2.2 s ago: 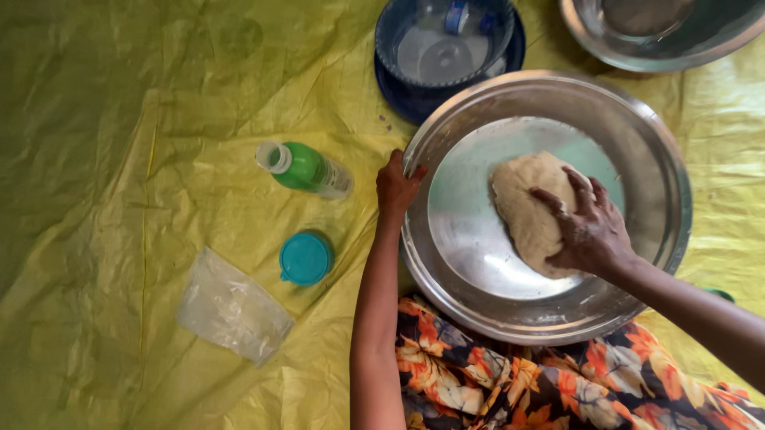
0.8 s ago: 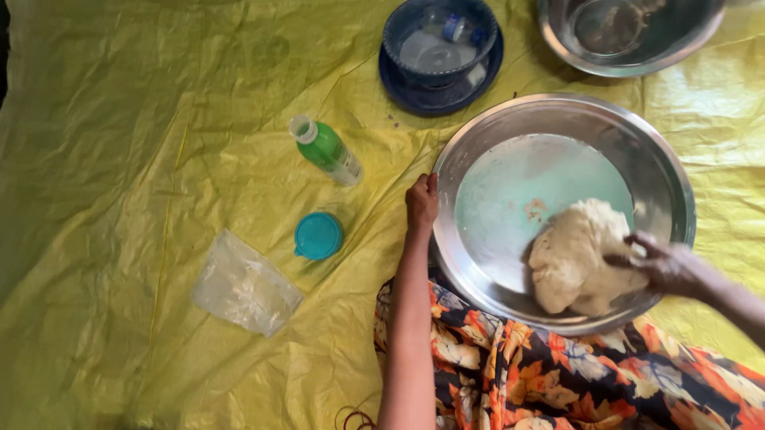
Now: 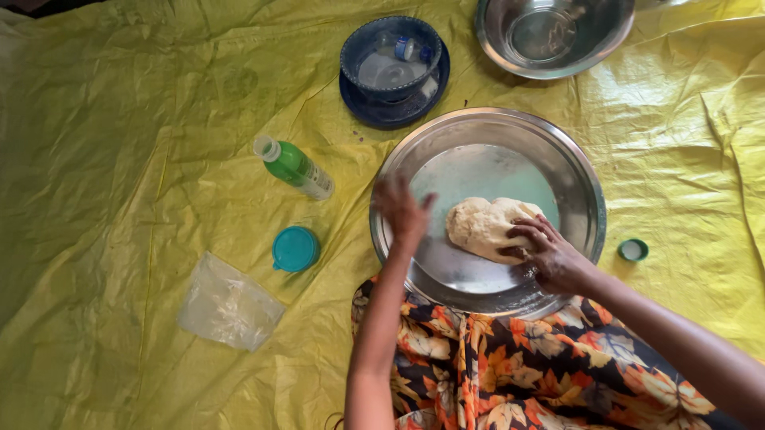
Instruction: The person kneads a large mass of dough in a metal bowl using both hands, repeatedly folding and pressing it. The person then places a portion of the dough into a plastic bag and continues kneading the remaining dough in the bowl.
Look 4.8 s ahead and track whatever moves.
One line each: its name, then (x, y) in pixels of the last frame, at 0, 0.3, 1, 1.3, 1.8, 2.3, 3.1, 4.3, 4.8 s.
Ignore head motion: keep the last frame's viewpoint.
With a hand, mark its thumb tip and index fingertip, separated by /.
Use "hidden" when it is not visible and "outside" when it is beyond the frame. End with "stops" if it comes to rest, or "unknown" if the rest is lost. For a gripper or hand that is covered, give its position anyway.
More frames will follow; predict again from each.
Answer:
large lump of pale dough: (493, 229) (492, 233) (496, 268) (494, 268) (493, 264) stops
left hand: (436, 195)/(401, 170) (526, 258)/(508, 195) (502, 317)/(503, 275) (509, 318)/(505, 266) (513, 306)/(505, 256) (512, 308)/(502, 249) (496, 296)/(496, 236) (500, 293)/(477, 210) (498, 295)/(474, 210)
right hand: (531, 268)/(500, 252) (557, 196)/(549, 180) (540, 222)/(541, 219) (497, 236)/(489, 233) (492, 212)/(474, 200) (515, 188)/(516, 172) (551, 218)/(547, 214) (498, 208)/(491, 189) (509, 219)/(492, 215)

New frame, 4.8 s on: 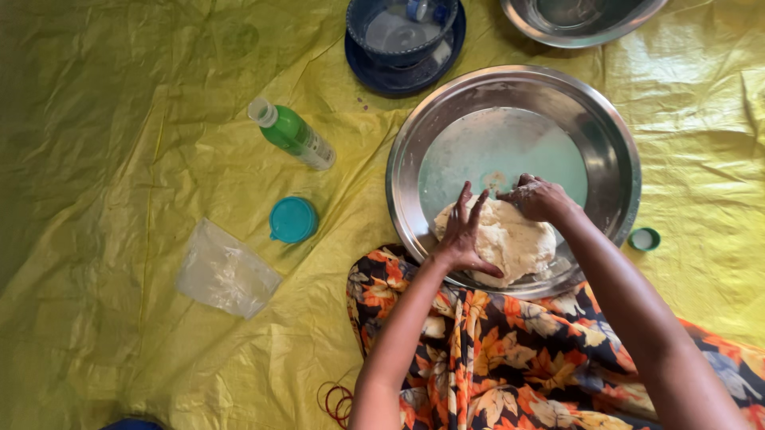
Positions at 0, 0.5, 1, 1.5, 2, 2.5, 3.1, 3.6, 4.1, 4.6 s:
large lump of pale dough: (497, 241) (494, 247) (494, 236) (476, 208) (559, 237) (724, 42) (516, 188) (495, 203) (487, 170) (536, 209)
left hand: (503, 278)/(484, 189) (424, 205)/(419, 186) (413, 210)/(397, 178) (410, 199)/(396, 180) (421, 205)/(406, 190) (418, 211)/(403, 194) (414, 204)/(396, 192) (421, 222)/(399, 193) (418, 216)/(400, 195) (420, 208)/(400, 198)
right hand: (520, 200)/(502, 194) (534, 280)/(512, 217) (488, 261)/(448, 229) (458, 175)/(461, 160) (612, 201)/(601, 193) (594, 156)/(624, 136) (539, 208)/(550, 145) (471, 230)/(448, 180) (465, 147)/(475, 114) (566, 205)/(564, 196)

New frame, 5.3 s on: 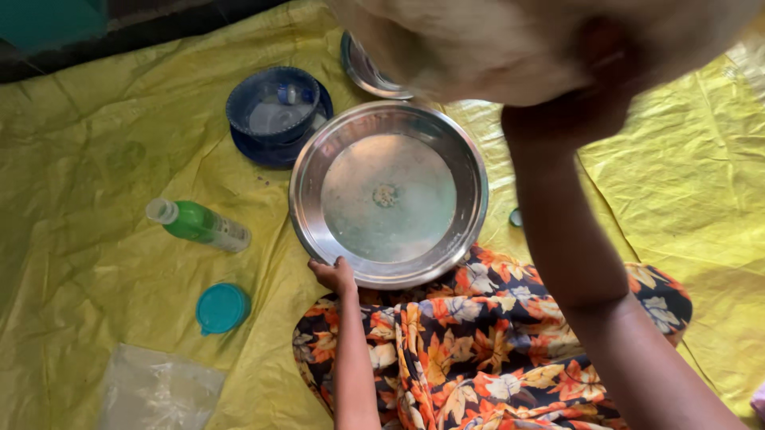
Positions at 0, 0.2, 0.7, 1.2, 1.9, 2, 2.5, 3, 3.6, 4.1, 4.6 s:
large lump of pale dough: (532, 38) (409, 133) (396, 200) (380, 204) (383, 212) (394, 225) (487, 217) (501, 113) (384, 207) (390, 217) (378, 219)
large wide steel basin: (388, 196) (395, 203) (405, 200) (403, 202) (412, 199) (416, 205) (415, 210) (416, 213) (406, 200) (427, 207) (428, 207)
left hand: (337, 258)/(314, 255) (338, 264)/(316, 260) (345, 261)/(318, 256) (342, 264)/(312, 249) (344, 259)/(322, 245) (346, 260)/(324, 248) (351, 263)/(324, 250) (353, 275)/(329, 259) (343, 266)/(320, 251) (337, 244)/(320, 221) (334, 246)/(324, 224)
right hand: (479, 95)/(487, 57) (398, 226)/(396, 187) (418, 191)/(422, 145) (379, 230)/(360, 186) (382, 211)/(372, 186) (397, 235)/(386, 205) (496, 246)/(498, 208) (454, 219)/(446, 187) (383, 224)/(371, 200) (441, 226)/(396, 175) (356, 226)/(355, 198)

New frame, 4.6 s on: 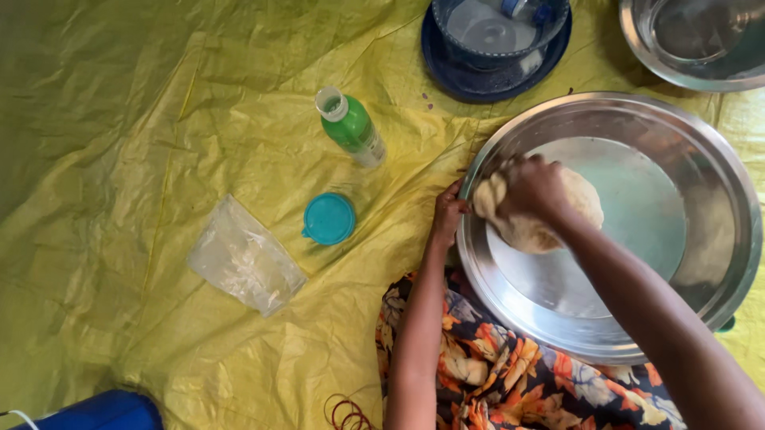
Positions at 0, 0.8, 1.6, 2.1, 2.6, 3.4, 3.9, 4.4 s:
large lump of pale dough: (538, 208) (533, 244) (553, 267) (558, 264) (530, 245) (654, 271) (614, 257) (577, 244)
large wide steel basin: (607, 227) (599, 234) (603, 232) (621, 226) (613, 223) (596, 235) (586, 249) (585, 239)
left hand: (467, 206)/(468, 175) (454, 207)/(463, 211) (461, 203)/(465, 219) (471, 204)/(478, 206) (458, 214)/(461, 204) (466, 214)/(455, 202) (470, 237)/(448, 207) (468, 235)/(442, 211)
right hand: (507, 202)/(523, 168) (518, 300)/(505, 283) (595, 259)/(597, 254) (589, 296)/(581, 193) (510, 249)/(504, 193) (662, 274)/(691, 265) (648, 272)/(701, 244) (544, 259)/(566, 220)

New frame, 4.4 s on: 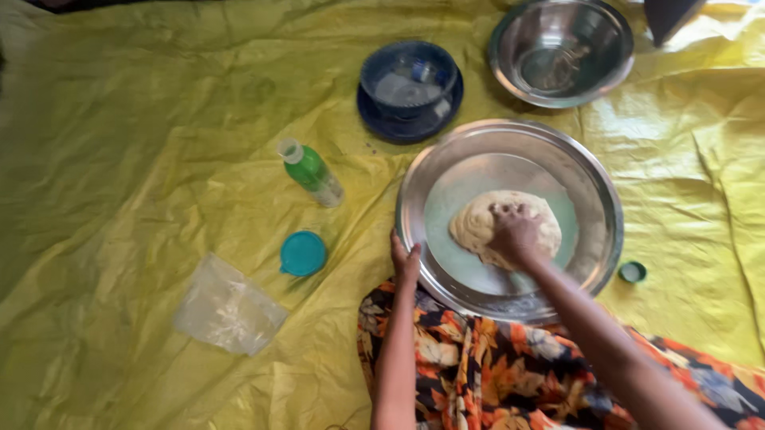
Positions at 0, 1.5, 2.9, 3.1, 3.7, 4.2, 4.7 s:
large lump of pale dough: (506, 228) (507, 226) (498, 200) (483, 185) (495, 273) (578, 225) (612, 116)
left hand: (420, 242)/(395, 225) (501, 230)/(492, 193) (411, 235)/(386, 215) (421, 223)/(401, 214) (406, 220)/(402, 217) (416, 225)/(396, 217) (411, 228)/(396, 222)
right hand: (485, 248)/(494, 212) (513, 222)/(515, 192) (482, 204)/(479, 163) (465, 182)/(473, 149) (498, 311)/(493, 268) (595, 207)/(608, 197) (636, 169)/(687, 117)

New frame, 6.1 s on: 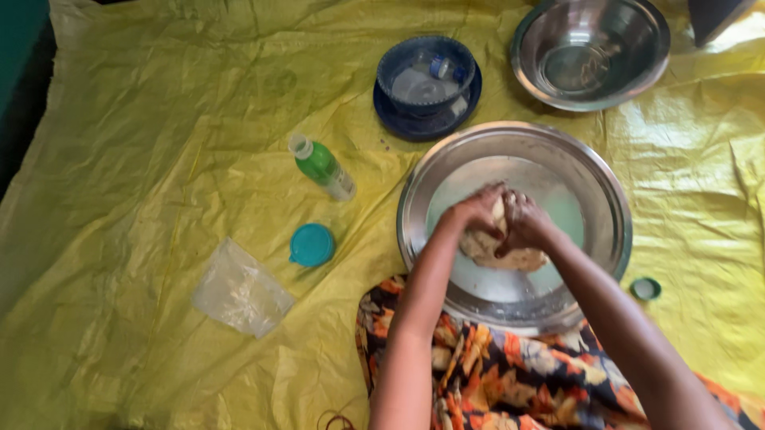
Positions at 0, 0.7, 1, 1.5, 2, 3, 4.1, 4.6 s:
large lump of pale dough: (502, 234) (505, 244) (496, 258) (501, 250) (501, 252) (496, 270) stops
left hand: (500, 237)/(507, 183) (498, 219)/(503, 199) (500, 290)/(508, 240) (492, 255)/(491, 219) (496, 215)/(496, 211) (503, 270)/(480, 240) (492, 270)/(473, 232) (490, 251)/(467, 232)
right hand: (503, 251)/(511, 191) (507, 232)/(506, 206) (515, 277)/(507, 247) (506, 252)/(500, 212) (519, 220)/(511, 206) (511, 260)/(499, 232) (496, 262)/(507, 224) (501, 245)/(511, 229)

